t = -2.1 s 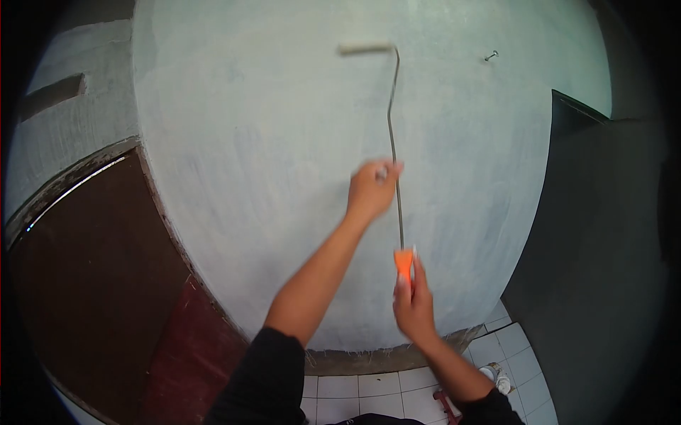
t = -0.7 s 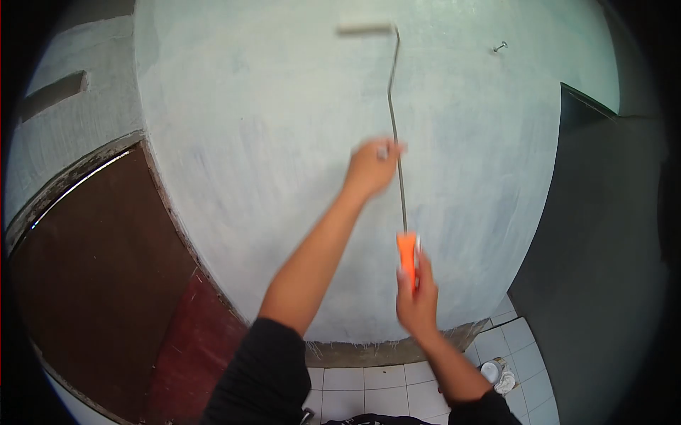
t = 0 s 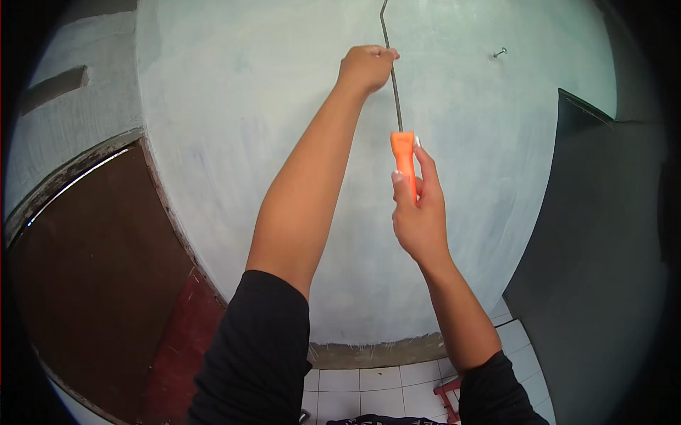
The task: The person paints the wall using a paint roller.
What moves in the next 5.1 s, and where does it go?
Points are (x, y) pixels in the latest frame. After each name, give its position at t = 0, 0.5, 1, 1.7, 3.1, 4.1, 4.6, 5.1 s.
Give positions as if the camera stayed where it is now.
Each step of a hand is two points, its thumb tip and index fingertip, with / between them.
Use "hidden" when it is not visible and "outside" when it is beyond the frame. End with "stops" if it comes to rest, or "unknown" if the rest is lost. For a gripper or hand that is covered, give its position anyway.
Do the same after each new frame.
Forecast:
paint roller with orange handle: (388, 45) (399, 212) (393, 33) (406, 280) (401, 294) (409, 329) (403, 234) (396, 99)
left hand: (390, 54)/(391, 59) (406, 225)/(398, 226) (393, 43)/(392, 48) (411, 294)/(410, 294) (407, 307)/(409, 308) (413, 341)/(415, 344) (407, 243)/(407, 249) (400, 104)/(403, 120)
right hand: (398, 178)/(411, 153) (394, 330)/(406, 312) (404, 162)/(416, 142) (406, 364)/(415, 346) (398, 368)/(397, 364) (413, 393)/(410, 393) (409, 330)/(403, 332) (420, 240)/(404, 235)

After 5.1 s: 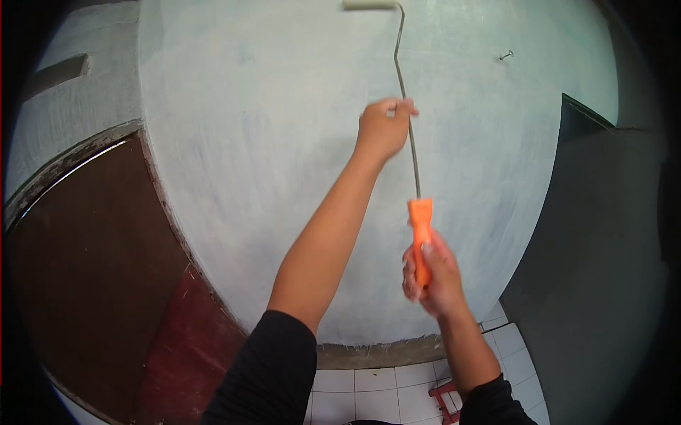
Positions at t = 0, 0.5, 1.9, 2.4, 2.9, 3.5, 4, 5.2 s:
paint roller with orange handle: (405, 96) (395, 185) (393, 102) (399, 110) (391, 144) (401, 169) (402, 162) (427, 176)
left hand: (409, 101)/(411, 118) (398, 192)/(399, 202) (399, 107)/(393, 117) (405, 117)/(400, 128) (395, 152)/(391, 159) (404, 181)/(397, 186) (406, 170)/(396, 174) (429, 186)/(431, 189)
right hand: (427, 240)/(410, 235) (387, 317)/(379, 309) (394, 236)/(397, 222) (403, 242)/(404, 225) (386, 274)/(382, 264) (395, 286)/(391, 277) (393, 284)/(388, 272) (414, 298)/(405, 291)

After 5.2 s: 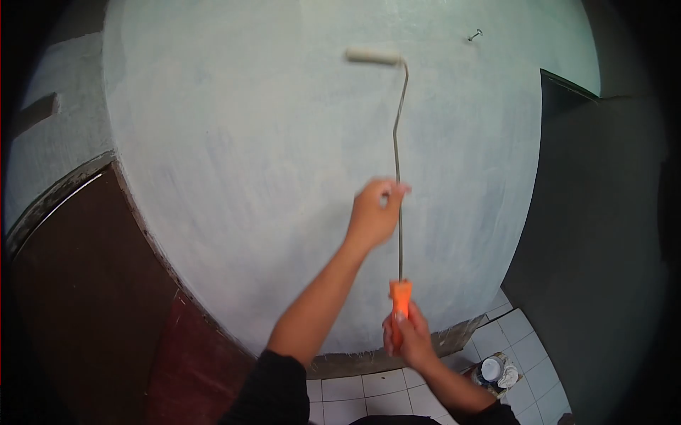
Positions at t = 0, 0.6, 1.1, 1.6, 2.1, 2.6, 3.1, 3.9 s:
paint roller with orange handle: (398, 176) (429, 85) (425, 270) (447, 141) (433, 286) (369, 177) (315, 65) (323, 111)
left hand: (401, 186)/(404, 189) (430, 94)/(430, 99) (434, 283)/(435, 284) (451, 148)/(450, 154) (443, 301)/(445, 300) (375, 186)/(380, 193) (330, 71)/(330, 85) (335, 116)/(327, 119)
right hand: (398, 309)/(388, 301) (451, 211)/(441, 214) (429, 354)/(424, 343) (465, 278)/(450, 272) (441, 363)/(437, 363) (395, 316)/(385, 304) (345, 218)/(338, 210) (357, 252)/(354, 248)

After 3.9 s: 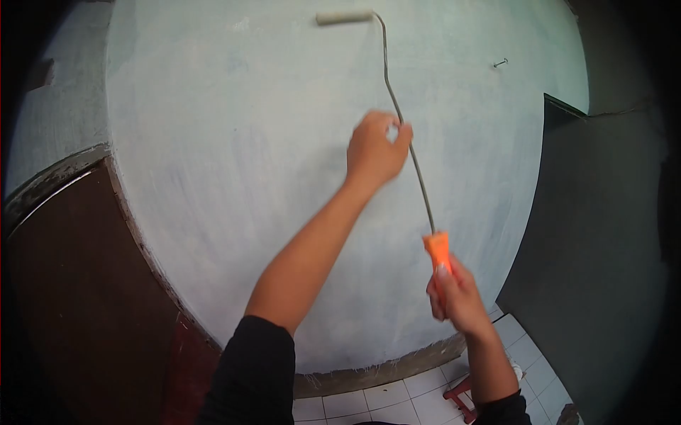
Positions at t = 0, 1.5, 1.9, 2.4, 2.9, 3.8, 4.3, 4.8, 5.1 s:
paint roller with orange handle: (401, 120) (386, 137) (382, 236) (381, 65) (382, 249) (388, 192) (414, 81) (412, 220) (414, 137)
left hand: (408, 127)/(395, 129) (393, 147)/(379, 147) (386, 248)/(378, 246) (388, 75)/(380, 84) (387, 266)/(383, 260) (394, 205)/(387, 202) (417, 90)/(405, 91) (423, 231)/(417, 225) (418, 145)/(407, 145)
right hand: (440, 262)/(426, 259) (410, 277)/(400, 270) (387, 348)/(383, 337) (414, 213)/(401, 221) (389, 360)/(382, 349) (405, 328)/(393, 320) (449, 237)/(431, 223) (426, 340)/(421, 320) (434, 286)/(422, 270)

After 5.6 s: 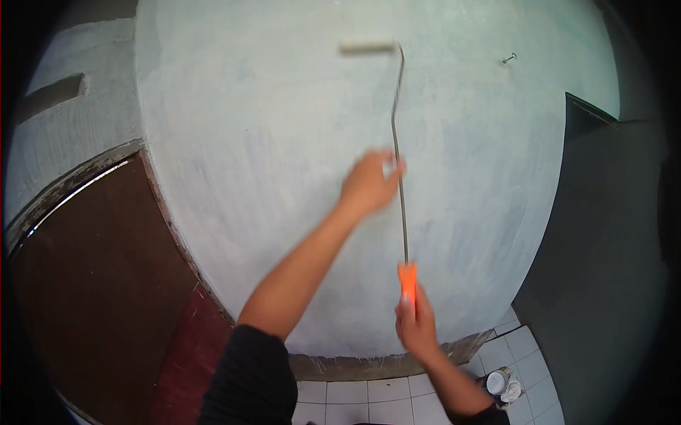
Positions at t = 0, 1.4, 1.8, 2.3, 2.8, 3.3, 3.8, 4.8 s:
paint roller with orange handle: (397, 155) (386, 81) (399, 200) (392, 76) (401, 266) (403, 220) (409, 327) (404, 335)
left hand: (401, 165)/(391, 161) (396, 87)/(387, 88) (402, 214)/(395, 207) (401, 82)/(395, 85) (406, 280)/(402, 277) (409, 231)/(411, 229) (413, 337)/(413, 337) (408, 345)/(405, 345)
right hand: (404, 296)/(403, 278) (399, 225)/(399, 209) (401, 324)/(400, 305) (415, 216)/(404, 210) (401, 358)/(397, 352) (409, 329)/(403, 319) (412, 389)/(408, 386) (405, 394)/(400, 398)

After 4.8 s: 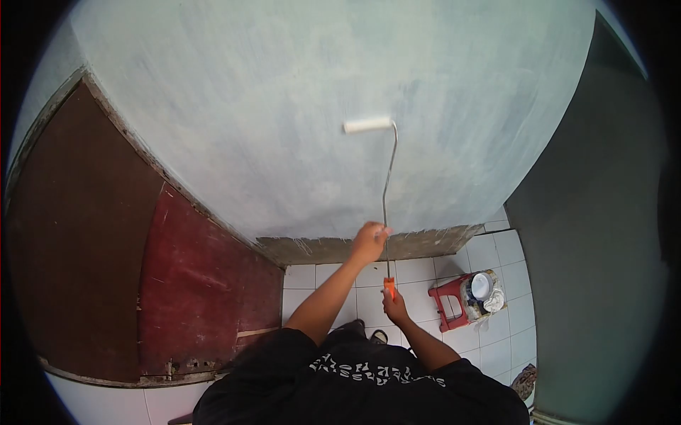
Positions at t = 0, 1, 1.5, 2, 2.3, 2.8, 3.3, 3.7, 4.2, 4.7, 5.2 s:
paint roller with orange handle: (385, 218) (376, 126) (382, 195) outside hidden hidden (378, 128) outside outside (362, 138) outside
left hand: (388, 231)/(386, 230) (379, 141)/(376, 139) (383, 210)/(380, 209) outside/(376, 0) unknown
right hand: (385, 288)/(381, 291) (376, 236)/(366, 238) (377, 281)/(371, 285) (397, 185)/(370, 167) outside/(344, 3) (391, 24)/(364, 31) (382, 258)/(377, 243) (354, 89)/(345, 102) (353, 104)/(354, 85) (352, 255)/(347, 249) (388, 78)/(372, 81)

